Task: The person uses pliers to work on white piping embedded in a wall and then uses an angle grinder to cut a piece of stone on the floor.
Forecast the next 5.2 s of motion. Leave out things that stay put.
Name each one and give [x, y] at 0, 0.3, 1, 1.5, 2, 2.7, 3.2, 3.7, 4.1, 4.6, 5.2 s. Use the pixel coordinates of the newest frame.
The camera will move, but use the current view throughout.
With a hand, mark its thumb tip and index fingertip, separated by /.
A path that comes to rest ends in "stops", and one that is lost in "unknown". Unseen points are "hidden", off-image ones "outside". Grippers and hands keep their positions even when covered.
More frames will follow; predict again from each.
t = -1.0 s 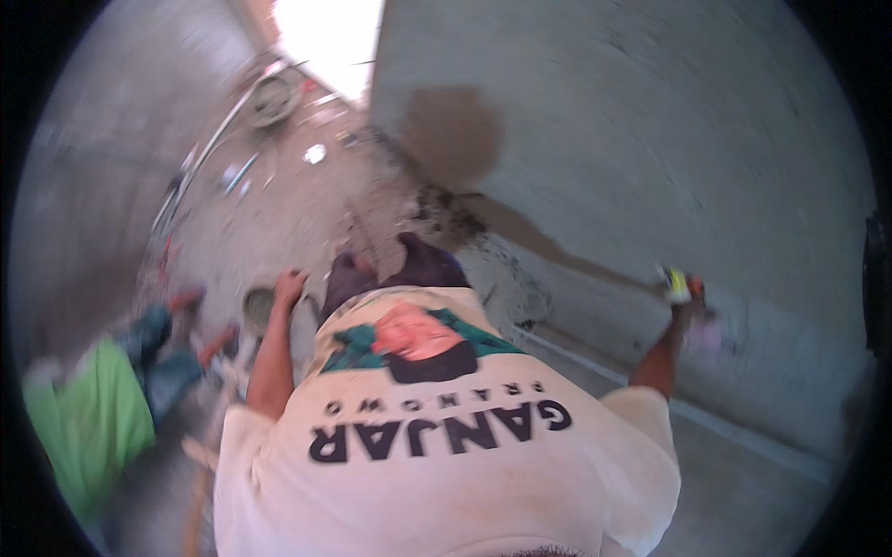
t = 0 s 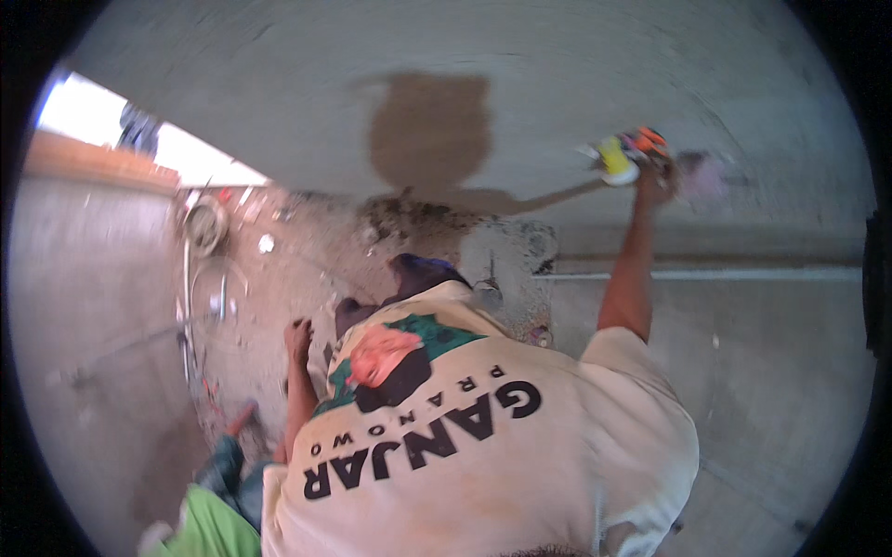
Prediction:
small yellow plastic cup: [616, 160] [538, 200] [481, 245] [445, 273] stops
teal angle grinder: hidden hidden hidden [412, 385] [412, 385] [412, 385] [412, 385] [416, 377] [416, 389] [430, 428] [428, 347]
cream power strip with cord: hidden hidden hidden [451, 394] [451, 394] [451, 394] [451, 394] [451, 394] [452, 391] [409, 329] [390, 228]
left hand: [307, 318]/[307, 319] [315, 333]/[315, 335] [302, 388]/[309, 390] [340, 356]/[349, 353] [372, 269]/[378, 268] [388, 268]/[390, 264] [383, 299]/[388, 292] [401, 345]/[404, 342] [398, 349]/[402, 345] [398, 253]/[405, 251] [350, 196]/[352, 186]
right hand: [654, 160]/[663, 156] [622, 218]/[627, 209] [321, 204]/[325, 204] [204, 249]/[207, 244] [222, 296]/[221, 293] [259, 344]/[259, 346] [350, 407]/[351, 410] [404, 380]/[417, 387] [402, 384]/[407, 392] [426, 416]/[427, 416] [421, 336]/[426, 335]

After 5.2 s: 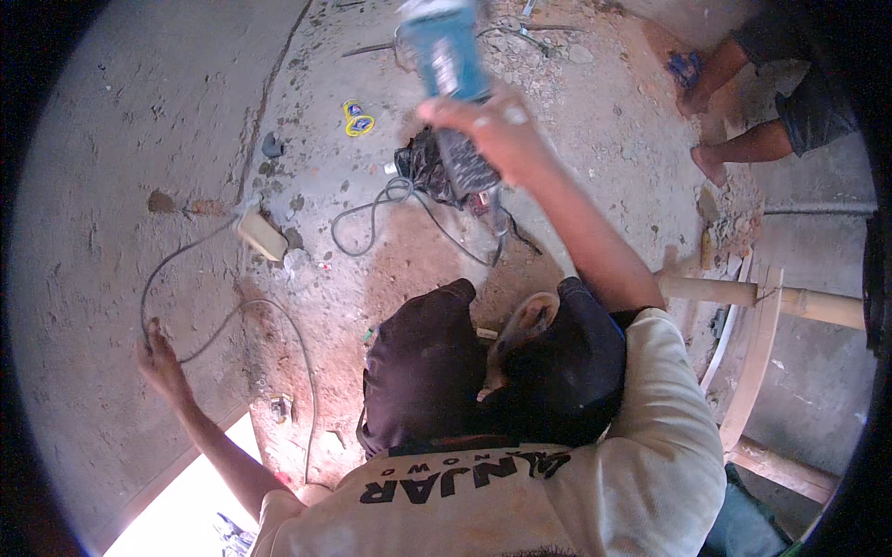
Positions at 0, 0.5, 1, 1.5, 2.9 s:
teal angle grinder: [453, 77] [355, 191] [276, 258] [269, 298] [337, 260]
cream power strip with cord: [261, 234] [279, 204] [279, 204] [279, 204] hidden
left hand: [158, 330]/[152, 324] [358, 215]/[366, 219] [294, 262]/[295, 264] [267, 289]/[269, 300] [335, 120]/[332, 125]
right hand: [426, 116]/[435, 106] [368, 255]/[384, 233] [635, 179]/[641, 178] [692, 239]/[700, 246] [543, 206]/[538, 201]

